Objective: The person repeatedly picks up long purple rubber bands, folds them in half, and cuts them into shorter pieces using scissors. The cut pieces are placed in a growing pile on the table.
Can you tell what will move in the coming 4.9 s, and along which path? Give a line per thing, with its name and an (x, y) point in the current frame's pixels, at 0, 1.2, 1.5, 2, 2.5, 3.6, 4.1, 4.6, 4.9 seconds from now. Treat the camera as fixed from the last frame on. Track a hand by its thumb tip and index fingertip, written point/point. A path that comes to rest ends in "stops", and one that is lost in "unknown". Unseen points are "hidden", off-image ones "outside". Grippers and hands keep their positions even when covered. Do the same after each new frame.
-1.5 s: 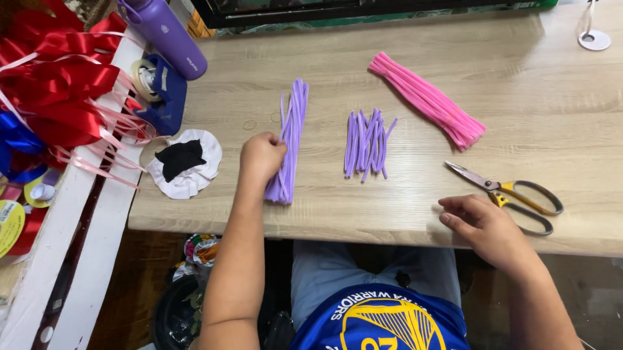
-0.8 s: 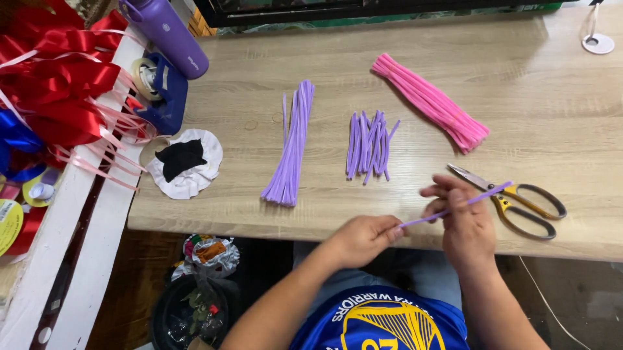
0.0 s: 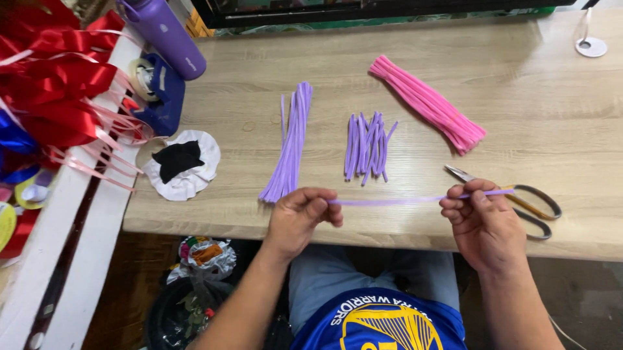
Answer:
purple pipe cleaner: (414, 200) (387, 252) (387, 255) (364, 192) (359, 187) (357, 182) (366, 185) (371, 210) (326, 191)
left hand: (324, 203)/(333, 197) (376, 205)/(375, 196) (375, 207)/(374, 198) (320, 167)/(321, 162) (317, 164)/(318, 161) (313, 163)/(315, 162) (322, 170)/(322, 168) (372, 220)/(379, 230) (334, 183)/(343, 189)
right hand: (476, 193)/(469, 188) (384, 216)/(376, 210) (382, 215)/(374, 207) (398, 205)/(398, 181) (394, 204)/(396, 193) (390, 203)/(394, 191) (408, 200)/(409, 194) (439, 223)/(436, 196) (503, 220)/(508, 202)

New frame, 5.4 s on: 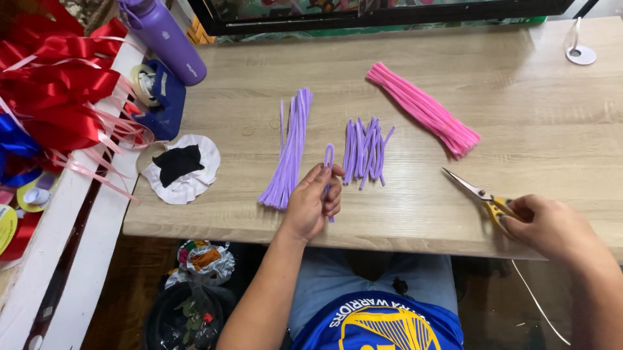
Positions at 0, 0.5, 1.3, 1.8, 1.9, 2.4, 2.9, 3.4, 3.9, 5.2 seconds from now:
yellow-handled scissors: (494, 201) (388, 224) (379, 210) (464, 192) (479, 197) (495, 196) (491, 194) stops
purple pipe cleaner: (329, 183) (344, 176) (355, 185) (327, 161) (328, 150) (344, 147) hidden hidden hidden hidden
purple pipe cleaner: hidden hidden hidden hidden hidden hidden hidden hidden (240, 111) (385, 198)
left hand: (329, 169)/(342, 175) (347, 177)/(359, 178) (358, 185)/(366, 183) (336, 155)/(333, 142) (337, 144)/(336, 137) (347, 146)/(338, 132) (294, 159)/(283, 155) (278, 150)/(274, 152) (234, 145)/(233, 135) (310, 192)/(315, 186)
right hand: (503, 220)/(512, 217) (402, 241)/(379, 238) (395, 212)/(368, 228) (460, 210)/(471, 207) (486, 216)/(496, 202) (501, 208)/(511, 200) (442, 199)/(438, 197) (409, 196)/(408, 192) (414, 195)/(412, 192) (444, 184)/(442, 168)

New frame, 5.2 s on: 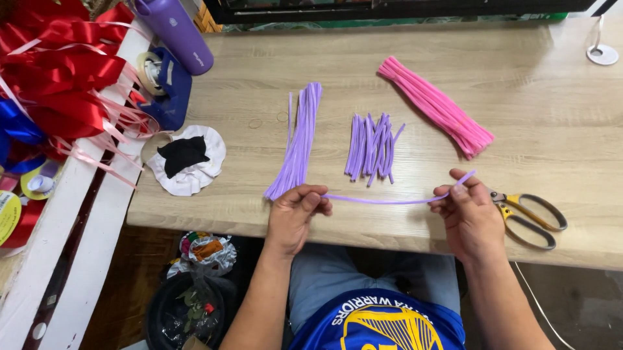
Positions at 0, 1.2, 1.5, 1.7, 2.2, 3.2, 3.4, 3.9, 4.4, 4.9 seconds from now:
yellow-handled scissors: (507, 202) (507, 202) (507, 202) (507, 202) (507, 202) (507, 202) (507, 202) (507, 202) (474, 205) (396, 229)
purple pipe cleaner: (394, 202) (387, 237) (383, 187) (382, 187) (375, 183) (375, 185) (379, 202) (358, 200) (356, 192) (362, 178)
left hand: (317, 194)/(323, 187) (382, 188)/(383, 176) (348, 163)/(350, 156) (345, 164)/(348, 158) (336, 162)/(339, 156) (335, 177)/(337, 172) (358, 190)/(349, 161) (363, 181)/(376, 187) (358, 175)/(370, 177) (363, 177)/(374, 174)
right hand: (456, 189)/(454, 173) (391, 198)/(386, 195) (400, 203)/(400, 186) (407, 201)/(405, 183) (406, 198)/(408, 184) (411, 194)/(412, 190) (408, 204)/(407, 201) (511, 203)/(518, 195) (488, 225)/(480, 216) (412, 248)/(385, 244)

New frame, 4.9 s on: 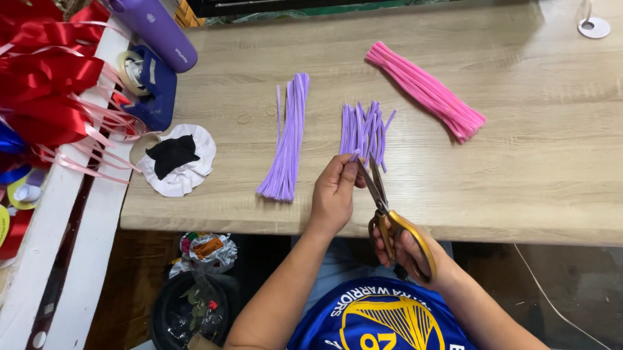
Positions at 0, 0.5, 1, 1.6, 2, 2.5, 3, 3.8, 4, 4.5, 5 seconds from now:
yellow-handled scissors: (386, 216) (387, 208) (401, 207) (509, 183) (498, 186) stops
purple pipe cleaner: (351, 165) (361, 169) (354, 165) (341, 142) hidden hidden hidden hidden hidden hidden hidden
purple pipe cleaner: hidden hidden hidden hidden hidden hidden (243, 76) (414, 181) (407, 183) (394, 184) (375, 222)
left hand: (353, 165)/(364, 161) (360, 168)/(369, 172) (351, 164)/(359, 166) (338, 115)/(332, 112) (309, 136)/(308, 126) (292, 151)/(286, 154) (247, 130)/(261, 130) (342, 197)/(348, 193) (323, 184)/(325, 178) (316, 168)/(317, 162) (369, 180)/(369, 169)
right hand: (404, 234)/(378, 231) (405, 220)/(378, 218) (400, 216)/(393, 218) (509, 201)/(516, 193) (508, 201)/(515, 187) (400, 209)/(400, 199) (404, 198)/(403, 191) (454, 176)/(447, 160) (465, 169)/(467, 154) (454, 166)/(450, 157) (376, 189)/(376, 175)

